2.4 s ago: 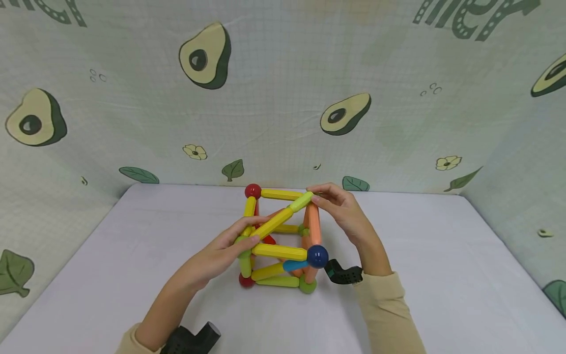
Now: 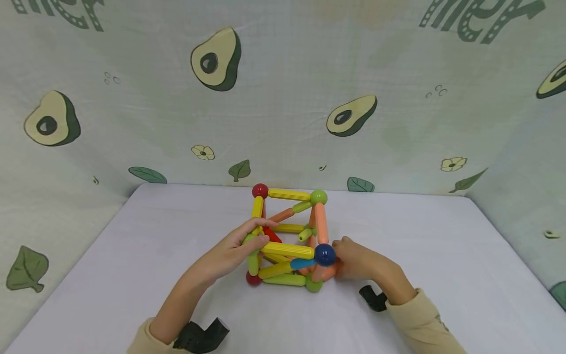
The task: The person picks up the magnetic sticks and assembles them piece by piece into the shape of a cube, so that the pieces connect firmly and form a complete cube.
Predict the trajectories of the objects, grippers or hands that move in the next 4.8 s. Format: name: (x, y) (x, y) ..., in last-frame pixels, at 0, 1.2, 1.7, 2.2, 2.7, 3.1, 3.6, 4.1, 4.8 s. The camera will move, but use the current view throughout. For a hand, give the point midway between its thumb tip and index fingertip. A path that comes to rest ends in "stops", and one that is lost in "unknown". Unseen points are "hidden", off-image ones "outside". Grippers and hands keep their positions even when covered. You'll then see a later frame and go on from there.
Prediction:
orange magnetic stick: (314, 242) (312, 239) (307, 239) (309, 239) (332, 233) (334, 234) (335, 243) (342, 252) (315, 239)

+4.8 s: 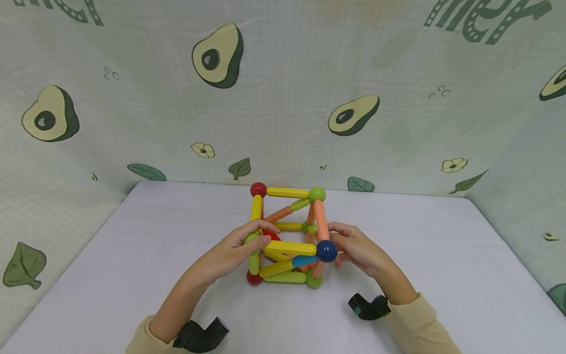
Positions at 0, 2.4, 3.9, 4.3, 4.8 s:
long yellow magnetic stick: (278, 257) (278, 257) (307, 287) (297, 229) (281, 221)

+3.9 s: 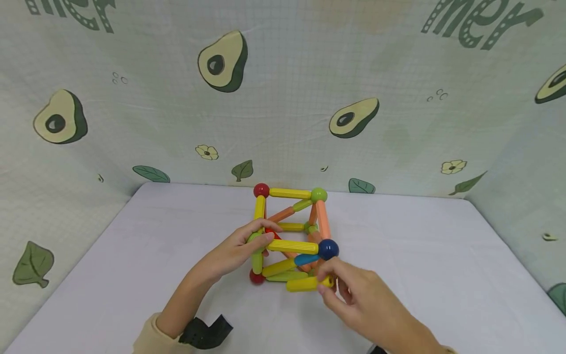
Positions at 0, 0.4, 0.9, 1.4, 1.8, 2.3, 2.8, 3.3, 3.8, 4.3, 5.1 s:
long yellow magnetic stick: (310, 284) (299, 228) (284, 220) stops
short light green magnetic stick: hidden hidden hidden hidden hidden hidden hidden (293, 263) (296, 273) (303, 302) (315, 194)
right hand: (321, 286) (314, 226) (292, 212) (295, 301) (288, 287) (280, 281) (282, 282) (286, 280) (290, 293) (305, 314) (316, 192)

